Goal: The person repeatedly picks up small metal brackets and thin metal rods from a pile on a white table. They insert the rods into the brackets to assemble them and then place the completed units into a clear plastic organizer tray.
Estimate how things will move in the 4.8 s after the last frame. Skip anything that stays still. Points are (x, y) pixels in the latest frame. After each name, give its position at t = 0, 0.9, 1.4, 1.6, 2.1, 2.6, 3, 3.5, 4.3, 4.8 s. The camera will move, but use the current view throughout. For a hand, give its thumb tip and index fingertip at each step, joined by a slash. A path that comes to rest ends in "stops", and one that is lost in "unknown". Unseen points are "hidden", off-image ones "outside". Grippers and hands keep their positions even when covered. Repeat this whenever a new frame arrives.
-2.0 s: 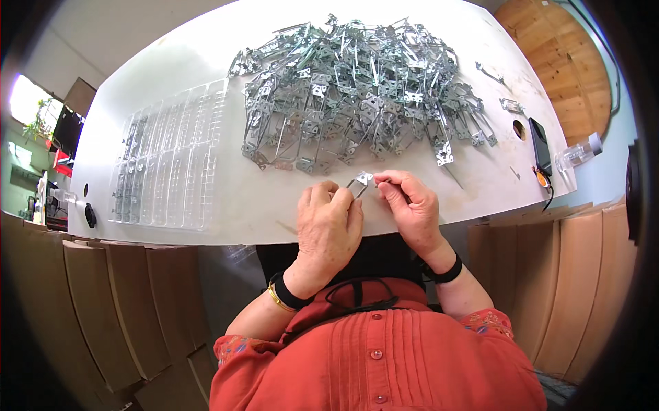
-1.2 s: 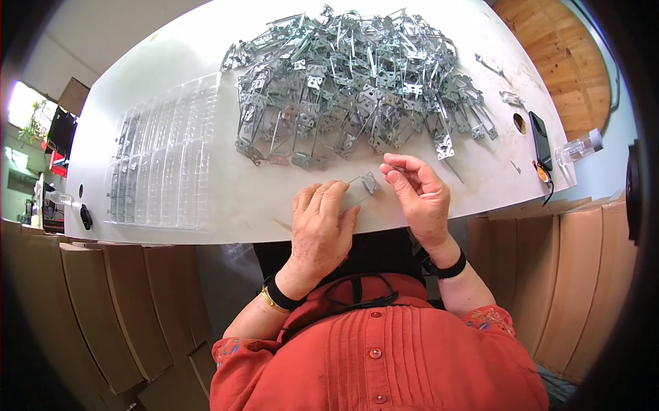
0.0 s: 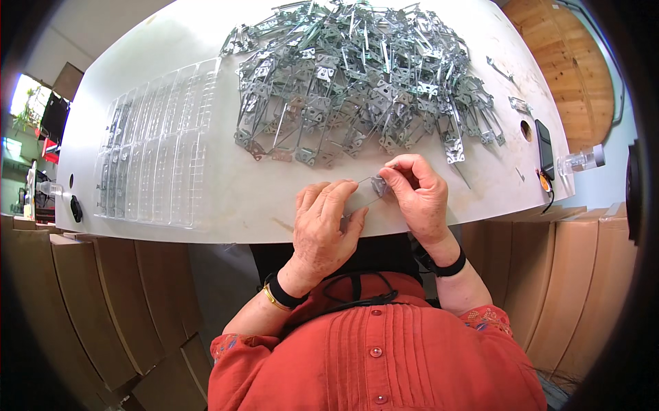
thin metal rod: (391, 167) (379, 174) (389, 174) (386, 181) (380, 183) (380, 183) (380, 183) (384, 183) (390, 180) (390, 179)

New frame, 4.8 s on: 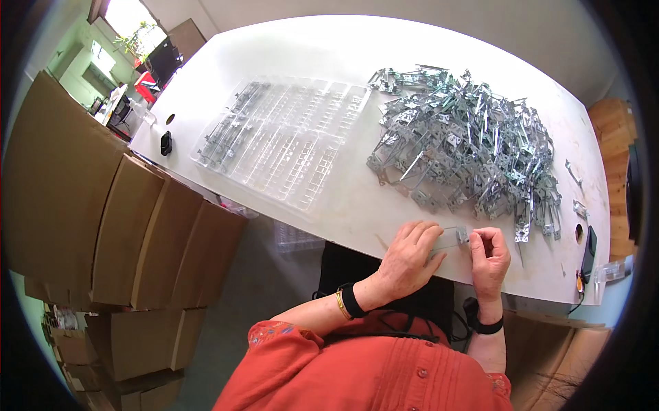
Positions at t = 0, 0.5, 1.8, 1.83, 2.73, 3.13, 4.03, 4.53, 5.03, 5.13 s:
rectangular metal bracket: (447, 238) (446, 241) (424, 234) (425, 233) (426, 233) (424, 233) (366, 192) (241, 107) (251, 101) (253, 102)
left hand: (440, 253)/(441, 229) (435, 254)/(437, 241) (409, 230)/(400, 223) (407, 229)/(398, 223) (405, 234)/(400, 219) (408, 237)/(402, 222) (351, 194)/(346, 193) (233, 112)/(230, 117) (250, 105)/(245, 110) (252, 105)/(247, 110)

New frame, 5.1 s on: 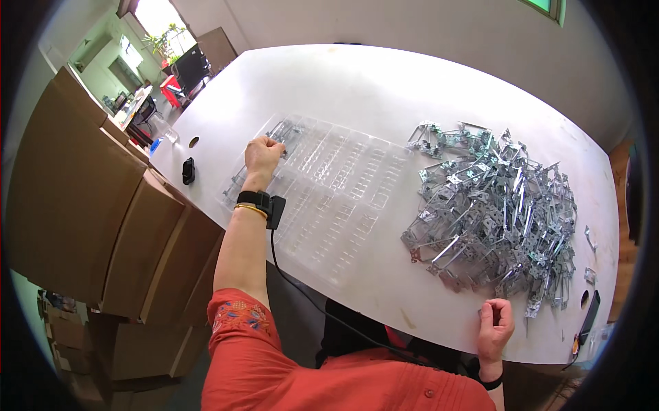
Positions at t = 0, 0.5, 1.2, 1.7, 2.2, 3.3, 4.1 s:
left hand: (282, 145)/(277, 149) (281, 146)/(276, 148) (280, 157)/(276, 156) (276, 155)/(275, 155) (277, 156)/(271, 151) (420, 284)/(420, 267) (419, 272)/(414, 264)

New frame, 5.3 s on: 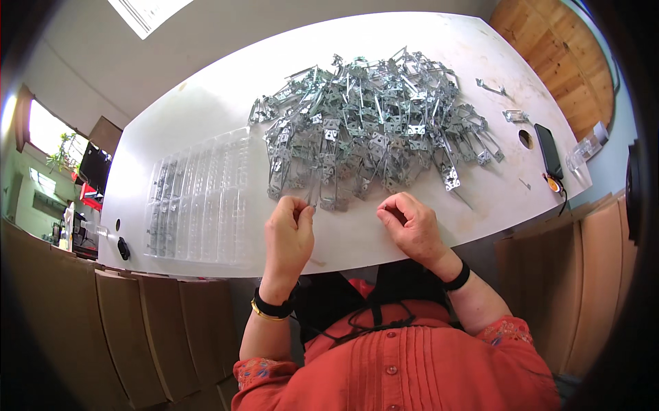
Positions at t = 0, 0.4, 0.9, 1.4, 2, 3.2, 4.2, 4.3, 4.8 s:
rectangular metal bracket: (311, 191) (331, 230) (335, 239) (334, 239) (334, 236) (344, 233) stops
left hand: (307, 208)/(303, 210) (313, 246)/(312, 244) (318, 256)/(317, 252) (314, 255)/(311, 238) (314, 251)/(318, 242) (324, 236)/(322, 228) stops

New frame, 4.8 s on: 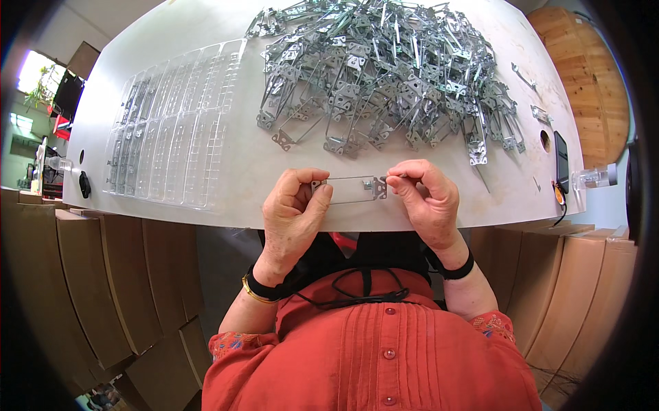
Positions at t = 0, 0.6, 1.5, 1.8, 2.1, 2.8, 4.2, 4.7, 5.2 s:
thin metal rod: (390, 177) (389, 177) (388, 178) (388, 178) (390, 178) (387, 186) (383, 185) (384, 186) (378, 192)
right hand: (389, 181)/(395, 173) (391, 180)/(393, 171) (387, 182)/(392, 174) (389, 182)/(392, 174) (391, 181)/(392, 173) (388, 187)/(391, 180) (385, 189)/(386, 183) (387, 189)/(388, 182) (379, 193)/(396, 190)

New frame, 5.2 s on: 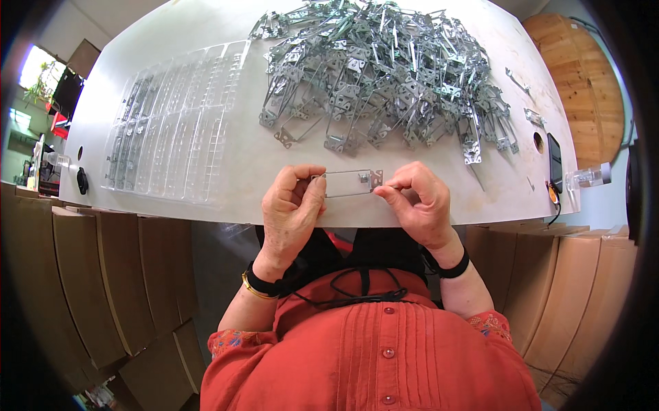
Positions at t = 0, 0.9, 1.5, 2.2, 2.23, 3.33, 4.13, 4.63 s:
rectangular metal bracket: (347, 183) (338, 185) (329, 194) (328, 192) (328, 192) (356, 190) (366, 187) (367, 191)
thin metal rod: (376, 190) (373, 194) hidden hidden hidden (411, 162) (405, 162) (398, 169)
left hand: (321, 180)/(322, 172) (311, 163)/(302, 153) (308, 168)/(299, 163) (345, 189)/(327, 196) (343, 189)/(327, 196) (358, 205)/(356, 196) (360, 202)/(360, 177) (358, 205)/(359, 179)
right hand: (377, 191)/(393, 187) (373, 202)/(381, 196) (371, 205)/(379, 199) (373, 197)/(376, 189) (374, 196)/(376, 188) (408, 163)/(403, 144) (403, 164)/(404, 156) (394, 172)/(399, 166)

